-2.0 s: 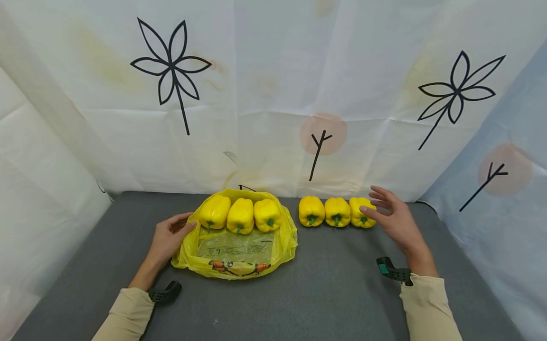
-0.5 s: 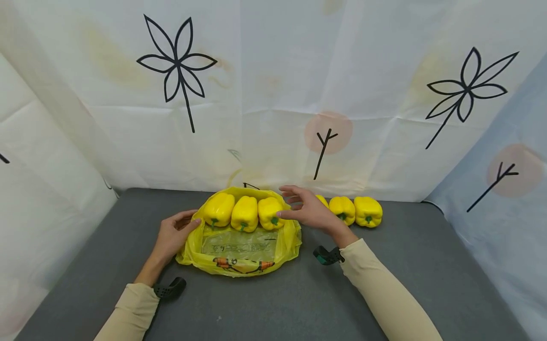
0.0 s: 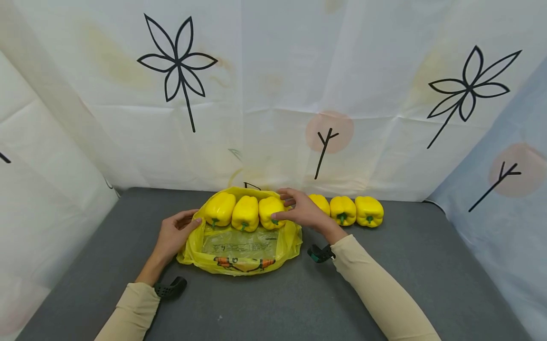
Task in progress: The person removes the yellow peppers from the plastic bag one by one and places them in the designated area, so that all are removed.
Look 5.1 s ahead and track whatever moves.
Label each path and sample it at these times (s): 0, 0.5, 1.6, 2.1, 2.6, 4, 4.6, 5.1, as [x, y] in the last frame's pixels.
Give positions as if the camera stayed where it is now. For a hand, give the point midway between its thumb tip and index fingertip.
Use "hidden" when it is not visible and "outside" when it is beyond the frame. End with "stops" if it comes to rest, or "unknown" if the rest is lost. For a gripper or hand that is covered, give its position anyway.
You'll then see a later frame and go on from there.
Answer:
yellow bell pepper: [272, 213] [272, 213] [272, 213] [276, 209] [289, 211] [320, 234] [320, 237] [320, 240]
right hand: [272, 204] [270, 205] [268, 210] [273, 207] [286, 209] [317, 231] [319, 233] [317, 235]

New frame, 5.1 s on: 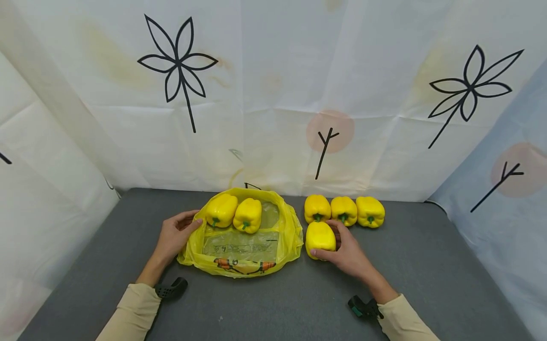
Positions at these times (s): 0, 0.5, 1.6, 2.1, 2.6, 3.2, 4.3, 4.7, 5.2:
right hand: [318, 236] [318, 236] [320, 234] [324, 230] [322, 217] [297, 207] [254, 202] [249, 206] [246, 208]

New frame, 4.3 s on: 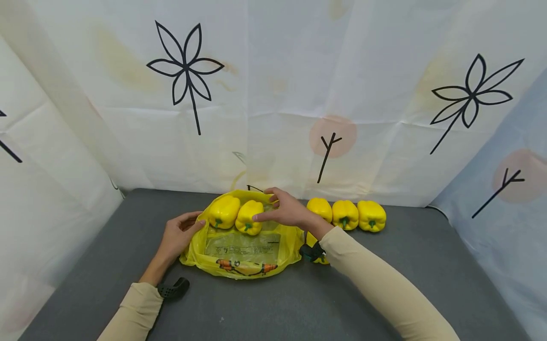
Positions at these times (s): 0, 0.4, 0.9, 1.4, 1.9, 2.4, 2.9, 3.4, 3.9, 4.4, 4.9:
yellow bell pepper: [250, 218] [250, 218] [250, 217] [249, 219] [251, 215] [256, 210] [261, 212] [276, 217] [293, 222] [316, 224] [335, 227]
right hand: [257, 204] [251, 208] [248, 210] [247, 212] [250, 208] [255, 204] [262, 208] [278, 212] [296, 219] [318, 222] [337, 223]

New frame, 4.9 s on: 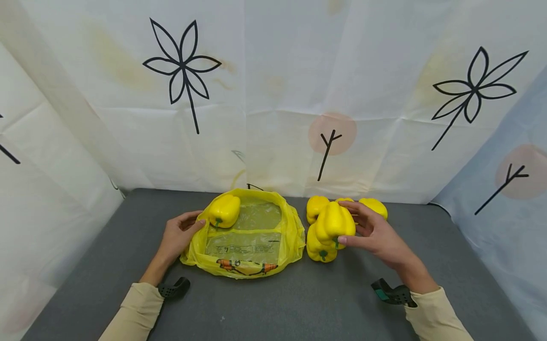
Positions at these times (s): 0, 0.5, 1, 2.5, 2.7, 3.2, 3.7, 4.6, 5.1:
yellow bell pepper: [335, 224] [347, 227] [354, 230] [356, 241] [355, 242] stops
right hand: [338, 221] [349, 221] [359, 223] [358, 233] [356, 236] stops

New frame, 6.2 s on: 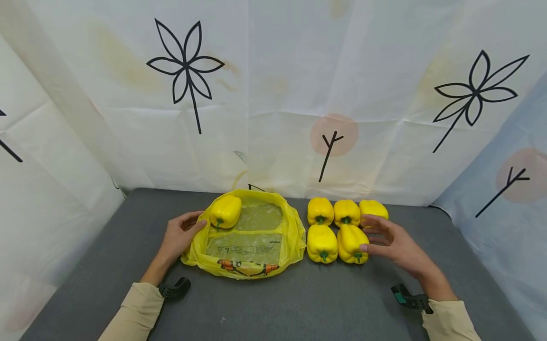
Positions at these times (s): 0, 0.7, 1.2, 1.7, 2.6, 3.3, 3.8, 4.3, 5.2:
right hand: [360, 230] [346, 214] [320, 207] [298, 202] [255, 195] [237, 197] [228, 200] [225, 202] [224, 207]

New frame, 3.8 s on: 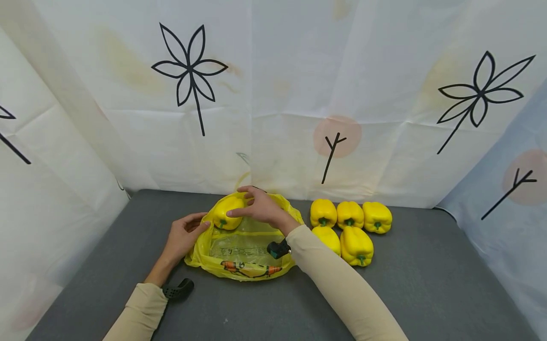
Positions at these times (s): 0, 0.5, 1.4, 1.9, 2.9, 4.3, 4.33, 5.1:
yellow bell pepper: [228, 213] [228, 213] [228, 215] [228, 215] [236, 213] [266, 229] [268, 229] [295, 228]
right hand: [231, 202] [228, 204] [227, 208] [226, 210] [234, 208] [265, 227] [266, 226] [295, 225]

